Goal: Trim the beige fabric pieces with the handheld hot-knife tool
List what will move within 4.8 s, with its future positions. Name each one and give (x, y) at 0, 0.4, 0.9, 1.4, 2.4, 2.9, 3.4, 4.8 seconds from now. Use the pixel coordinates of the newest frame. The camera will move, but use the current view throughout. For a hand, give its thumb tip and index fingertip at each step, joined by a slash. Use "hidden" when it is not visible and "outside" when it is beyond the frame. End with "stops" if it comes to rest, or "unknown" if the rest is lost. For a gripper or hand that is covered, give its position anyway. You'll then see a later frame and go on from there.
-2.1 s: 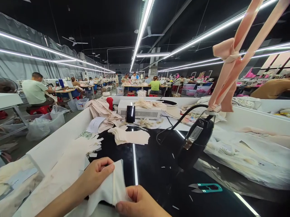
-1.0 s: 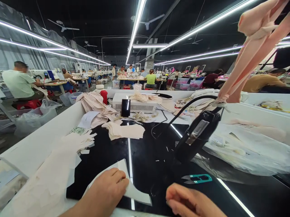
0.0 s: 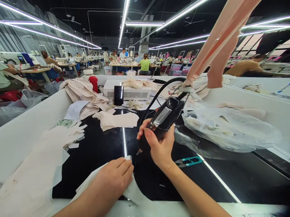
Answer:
black handheld hot-knife tool: (163, 121) (153, 118) (150, 119) (150, 119) (148, 119) (146, 119) (143, 121) (170, 139)
beige fabric piece: (116, 179) (115, 179) (115, 179) (114, 179) (114, 179) (114, 179) (113, 180) (89, 173)
left hand: (131, 172)/(133, 168) (132, 174)/(133, 167) (132, 173)/(133, 168) (130, 174)/(132, 166) (129, 172)/(131, 167) (129, 173)/(131, 167) (128, 173)/(131, 168) (130, 190)/(132, 179)
right hand: (142, 127)/(154, 123) (139, 126)/(147, 122) (138, 129)/(145, 123) (138, 127)/(146, 123) (137, 127)/(144, 121) (135, 128)/(143, 123) (132, 130)/(140, 124) (143, 146)/(151, 136)

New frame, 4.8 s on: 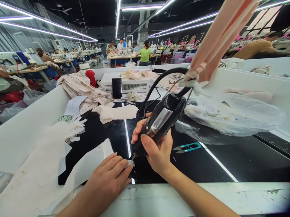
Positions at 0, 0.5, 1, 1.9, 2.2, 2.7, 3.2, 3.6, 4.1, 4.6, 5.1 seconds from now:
black handheld hot-knife tool: (159, 122) (161, 121) (156, 120) (158, 118) (155, 119) (158, 124) (166, 125) (162, 119) (150, 120) (158, 121) (151, 126)
left hand: (130, 175)/(133, 166) (127, 171)/(129, 163) (128, 172)/(130, 163) (126, 171)/(128, 161) (126, 169)/(128, 161) (125, 170)/(128, 161) (116, 163)/(123, 162) (117, 163)/(122, 164) (118, 163)/(123, 163) (117, 164)/(122, 164) (117, 165)/(124, 163)
right hand: (138, 133)/(147, 124) (140, 131)/(148, 122) (136, 130)/(146, 122) (136, 128)/(146, 121) (135, 128)/(144, 121) (136, 133)/(146, 124) (144, 135)/(151, 120) (140, 128)/(149, 115) (129, 128)/(138, 117) (135, 127)/(145, 119) (129, 136)/(138, 122)

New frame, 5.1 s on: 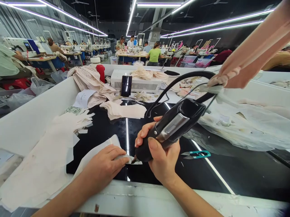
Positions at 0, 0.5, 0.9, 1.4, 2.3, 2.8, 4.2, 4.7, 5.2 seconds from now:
black handheld hot-knife tool: (171, 128) (185, 128) (180, 128) (175, 115) (171, 119) (170, 121) (157, 119) (157, 119) (153, 120)
beige fabric piece: (99, 152) (99, 152) (99, 151) (116, 152) (119, 156) (117, 172) (111, 173) (109, 174) (109, 176)
left hand: (123, 162)/(130, 161) (123, 162)/(129, 162) (123, 162)/(129, 160) (115, 161)/(120, 160) (117, 165)/(124, 164) (125, 160)/(130, 155) (119, 163)/(125, 154) stops
right hand: (146, 136)/(155, 123) (157, 135)/(166, 121) (153, 133)/(163, 122) (154, 120)/(164, 117) (150, 123)/(160, 121) (150, 126)/(158, 124) (136, 127)/(145, 121) (138, 125)/(146, 119) (136, 125)/(143, 122)

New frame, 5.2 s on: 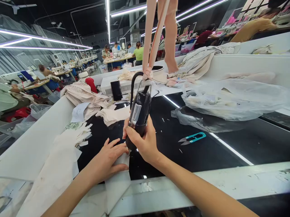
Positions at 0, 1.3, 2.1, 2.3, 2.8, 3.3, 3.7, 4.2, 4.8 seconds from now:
black handheld hot-knife tool: (139, 117) (147, 116) (158, 122) (161, 123) (145, 111) (130, 110) (130, 112) (133, 114) (140, 115)
beige fabric piece: (117, 181) (120, 171) (120, 170) (122, 169) (121, 173) (120, 173) (118, 174) (118, 174) (121, 172)
left hand: (124, 167)/(129, 156) (119, 170)/(125, 167) (118, 151)/(124, 150) (118, 154)/(124, 153) (117, 156)/(123, 156) unknown
right hand: (124, 125)/(131, 121) (129, 126)/(139, 121) (141, 134)/(145, 120) (144, 136)/(147, 120) (129, 121)/(135, 110) (116, 120)/(123, 112) (115, 121)/(122, 115) (118, 124)/(125, 117) (123, 124)/(132, 116)

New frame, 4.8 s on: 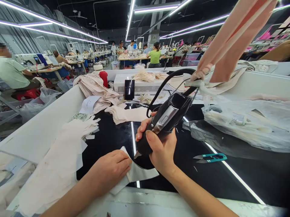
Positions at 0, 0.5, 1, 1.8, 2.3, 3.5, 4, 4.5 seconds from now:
black handheld hot-knife tool: (165, 122) (161, 124) (168, 129) (220, 144) (216, 143) (189, 135) (186, 131) (259, 99)
beige fabric piece: (126, 175) (126, 177) (126, 176) (117, 166) (117, 166) (116, 165) (118, 163) hidden
left hand: (130, 164)/(133, 164) (126, 166)/(132, 166) (125, 169)/(131, 167) (138, 177)/(142, 174) (135, 180)/(142, 178) (134, 179)/(143, 176) (133, 176)/(140, 172) unknown
right hand: (142, 128)/(152, 120) (136, 130)/(146, 122) (142, 134)/(152, 127) (170, 146)/(182, 140) (171, 146)/(180, 137) (146, 138)/(158, 130) (148, 135)/(155, 131) (191, 143)/(200, 140)

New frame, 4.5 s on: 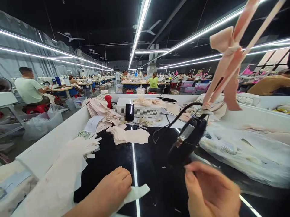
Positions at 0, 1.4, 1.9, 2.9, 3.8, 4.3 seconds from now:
beige fabric piece: hidden hidden hidden (68, 171) (64, 181) (62, 182)
right hand: (179, 167)/(186, 164) (136, 129)/(137, 127) (138, 130)/(137, 129) (132, 152)/(128, 152) (125, 165)/(120, 170) (123, 168)/(117, 173)

